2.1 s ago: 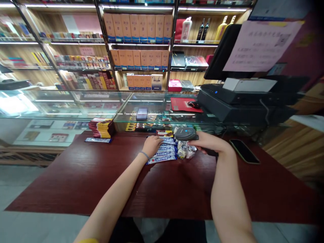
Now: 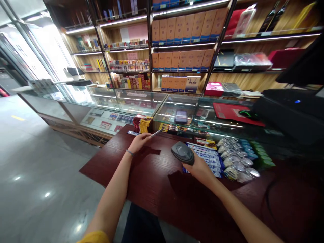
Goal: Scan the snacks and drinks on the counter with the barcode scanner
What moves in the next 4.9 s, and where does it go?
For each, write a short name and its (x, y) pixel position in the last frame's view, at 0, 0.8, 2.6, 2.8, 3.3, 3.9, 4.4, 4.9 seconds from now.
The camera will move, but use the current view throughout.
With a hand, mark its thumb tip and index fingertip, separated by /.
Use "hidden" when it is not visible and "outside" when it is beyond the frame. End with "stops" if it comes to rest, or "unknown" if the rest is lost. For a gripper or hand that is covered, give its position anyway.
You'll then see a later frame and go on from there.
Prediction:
dark gray barcode scanner: (183, 153) (183, 152) hidden (251, 142) (206, 141) (188, 150) (190, 147) (184, 149)
blue and white candy stick pack: (152, 136) (136, 138) (135, 137) (135, 137) (135, 137) (135, 137) (135, 137) hidden
blue and white candy stick pack: (202, 148) (202, 148) (202, 150) (198, 144) (168, 143) (166, 141) (164, 138) (144, 135)
left hand: (151, 138)/(153, 137) (131, 143)/(138, 138) (208, 159)/(206, 158) (198, 146)/(199, 146) (169, 140)/(170, 141) (167, 140)/(168, 140) (167, 138)/(166, 134) (141, 139)/(145, 135)

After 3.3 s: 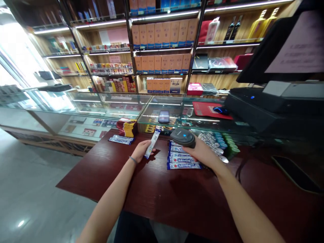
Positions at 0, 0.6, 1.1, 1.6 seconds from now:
dark gray barcode scanner: (183, 138) (170, 148) (171, 145) (166, 147)
blue and white candy stick pack: (152, 144) (150, 142) (148, 139) (128, 139)
left hand: (153, 141)/(154, 142) (150, 141)/(152, 141) (150, 139)/(150, 135) (125, 142)/(129, 138)
right hand: (182, 148)/(181, 137) (171, 158)/(170, 147) (172, 156)/(171, 146) (165, 158)/(164, 145)

